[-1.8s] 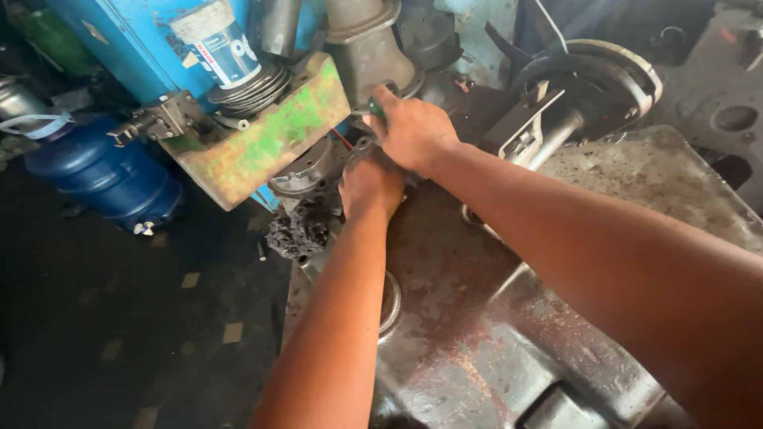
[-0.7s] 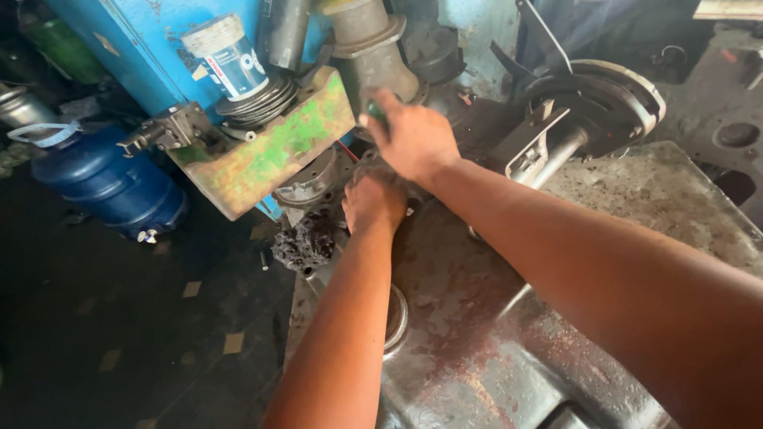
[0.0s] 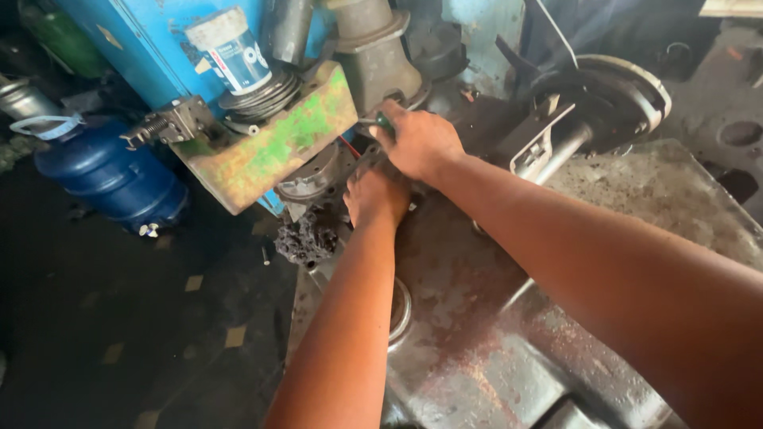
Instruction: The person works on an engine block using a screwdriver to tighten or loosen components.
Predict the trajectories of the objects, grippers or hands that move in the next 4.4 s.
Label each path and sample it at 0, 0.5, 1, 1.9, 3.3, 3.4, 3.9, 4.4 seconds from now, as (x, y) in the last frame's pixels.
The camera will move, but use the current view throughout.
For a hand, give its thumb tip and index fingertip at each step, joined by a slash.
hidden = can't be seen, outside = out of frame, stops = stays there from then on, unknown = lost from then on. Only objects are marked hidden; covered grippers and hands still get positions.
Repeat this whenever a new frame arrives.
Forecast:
green-handled screwdriver: (384, 122) (387, 111) (387, 106) (392, 121) (385, 124) (388, 108) (391, 113) (394, 114)
right hand: (375, 131)/(383, 111) (375, 117)/(389, 103) (375, 114)/(385, 98) (377, 122)/(391, 105) (374, 129)/(386, 107) (379, 115)/(393, 99) (380, 116)/(395, 98) (384, 117)/(397, 108)

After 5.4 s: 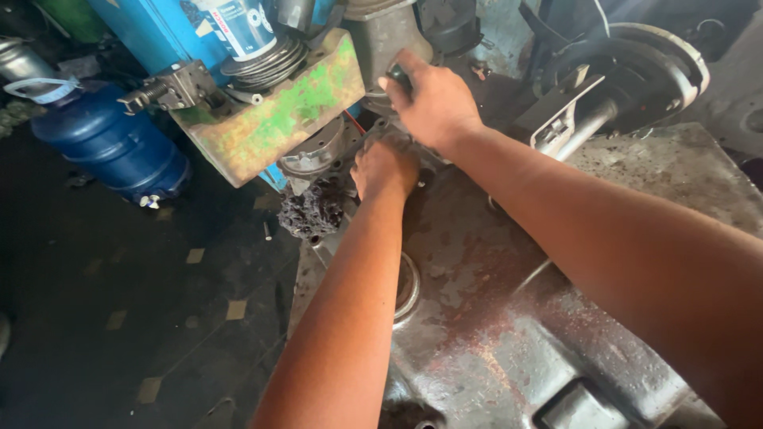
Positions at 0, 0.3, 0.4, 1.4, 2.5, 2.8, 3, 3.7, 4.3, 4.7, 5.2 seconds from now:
green-handled screwdriver: (399, 79) (402, 93) (403, 94) (403, 93) (404, 84) (400, 91) (402, 87) (416, 81) (401, 94) (399, 86) (415, 74)
left hand: (415, 144)/(404, 138) (408, 143)/(400, 138) (409, 143)/(398, 137) (409, 135)/(401, 132) (405, 141)/(400, 141) (404, 140)/(398, 139) (403, 136)/(394, 132) (397, 140)/(388, 139) (388, 154)/(368, 150) (407, 170)/(383, 161) (370, 170)/(364, 175)
right hand: (385, 86)/(398, 71) (381, 102)/(394, 84) (388, 105)/(418, 99) (385, 110)/(407, 99) (393, 87)/(407, 73) (386, 101)/(403, 87) (390, 95)/(403, 75) (393, 73)/(405, 66) (379, 97)/(397, 78) (377, 86)/(396, 70) (393, 75)/(409, 100)

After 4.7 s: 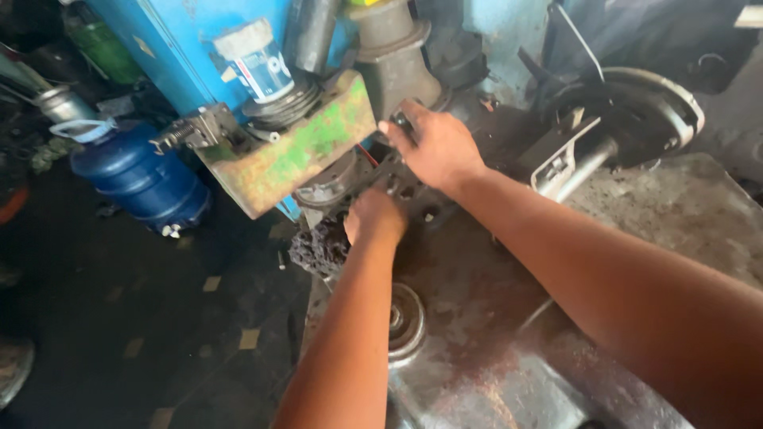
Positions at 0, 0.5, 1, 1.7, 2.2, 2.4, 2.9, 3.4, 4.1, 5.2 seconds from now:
green-handled screwdriver: (404, 126) (419, 115) (418, 131) (412, 133) (411, 134) (412, 135) (406, 157) (409, 152) (413, 143) (404, 152)
dark wad of cotton waste rag: (320, 247) (320, 247) (320, 247) (320, 247) (320, 247) (320, 247) (320, 247) (310, 276) hidden hidden
left hand: (412, 202)/(389, 192) (376, 201)/(370, 205) (386, 197)/(373, 189) (411, 201)/(397, 179) (404, 191)/(387, 184) (395, 193)/(374, 203) (379, 195)/(368, 200) (357, 196)/(355, 205) (381, 199)/(377, 189) (383, 196)/(377, 190)
right hand: (383, 127)/(402, 111) (398, 117)/(413, 138) (398, 125)/(425, 137) (396, 141)/(418, 141) (394, 140)/(417, 155) (395, 141)/(414, 155) (394, 144)/(404, 163) (397, 143)/(403, 163) (397, 142)/(415, 144) (390, 157)/(401, 146)

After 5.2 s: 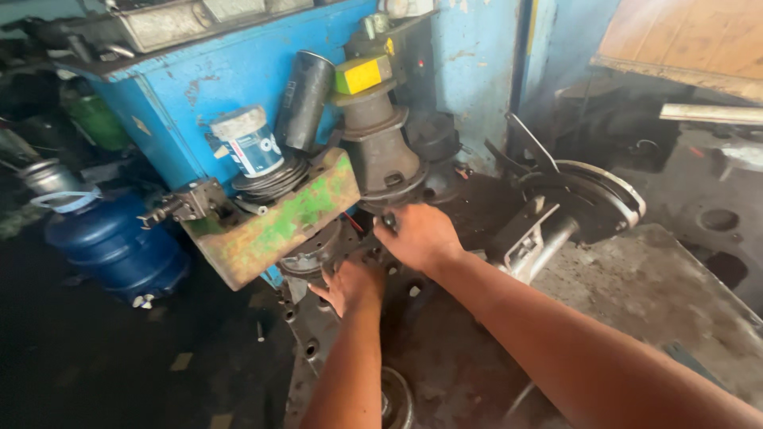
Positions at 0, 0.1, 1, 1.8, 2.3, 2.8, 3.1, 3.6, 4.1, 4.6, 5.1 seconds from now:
green-handled screwdriver: (389, 222) (393, 214) (402, 211) (408, 209) (409, 210) (406, 209) (402, 211) (406, 213) (409, 212) stops
right hand: (376, 227)/(387, 216) (381, 219)/(405, 221) (390, 211)/(399, 227) (394, 207)/(403, 223) (396, 208)/(404, 226) (393, 210)/(407, 225) (390, 212)/(407, 222) (393, 214)/(407, 228) (395, 210)/(406, 225) (392, 208)/(413, 212) (394, 202)/(413, 210)

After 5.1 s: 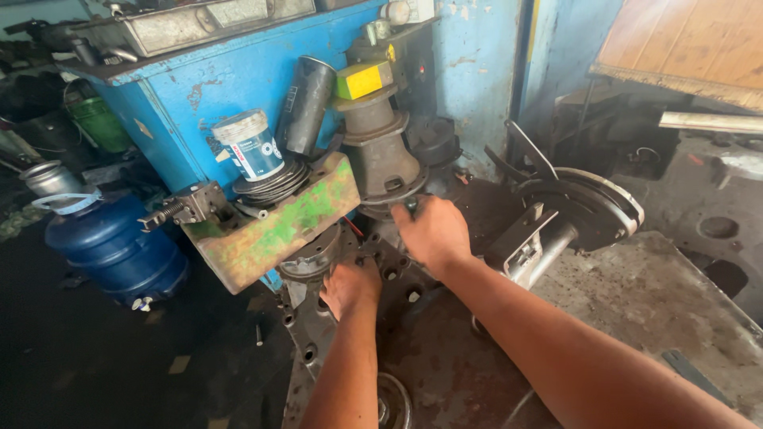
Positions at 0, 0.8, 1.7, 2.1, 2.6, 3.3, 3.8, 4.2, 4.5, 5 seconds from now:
left hand: (366, 257)/(358, 255) (369, 257)/(355, 256) (368, 257)/(361, 256) (367, 256)/(358, 254) (368, 255)/(356, 258) (377, 234)/(372, 234) (334, 243)/(331, 247) (367, 254)/(337, 253) (399, 267)/(380, 252) (408, 267)/(389, 245)
right hand: (394, 205)/(412, 213) (393, 208)/(413, 218) (392, 211)/(405, 223) (393, 206)/(412, 212) (396, 206)/(414, 211) (413, 184)/(410, 203) (413, 172)/(430, 178) (391, 200)/(406, 205) stops

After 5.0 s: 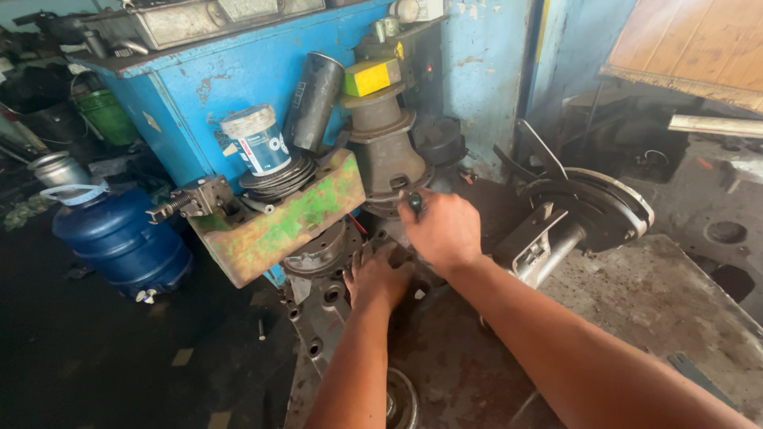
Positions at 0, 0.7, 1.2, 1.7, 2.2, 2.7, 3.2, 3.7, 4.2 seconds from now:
green-handled screwdriver: (415, 204) (407, 210) (402, 207) (403, 190) (395, 192) (393, 196) (391, 197) (390, 212) (312, 210)
left hand: (412, 266)/(394, 244) (408, 254)/(400, 246) (413, 252)/(402, 243) (413, 249)/(405, 240) (413, 252)/(407, 241) (399, 246)/(384, 235) (248, 377)/(230, 378) outside outside
right hand: (400, 203)/(410, 199) (380, 210)/(406, 197) (375, 209)/(400, 203) (388, 197)/(406, 179) (377, 195)/(397, 183) (380, 203)/(401, 185) (374, 205)/(389, 192) (374, 218)/(391, 220) (287, 219)/(316, 194)

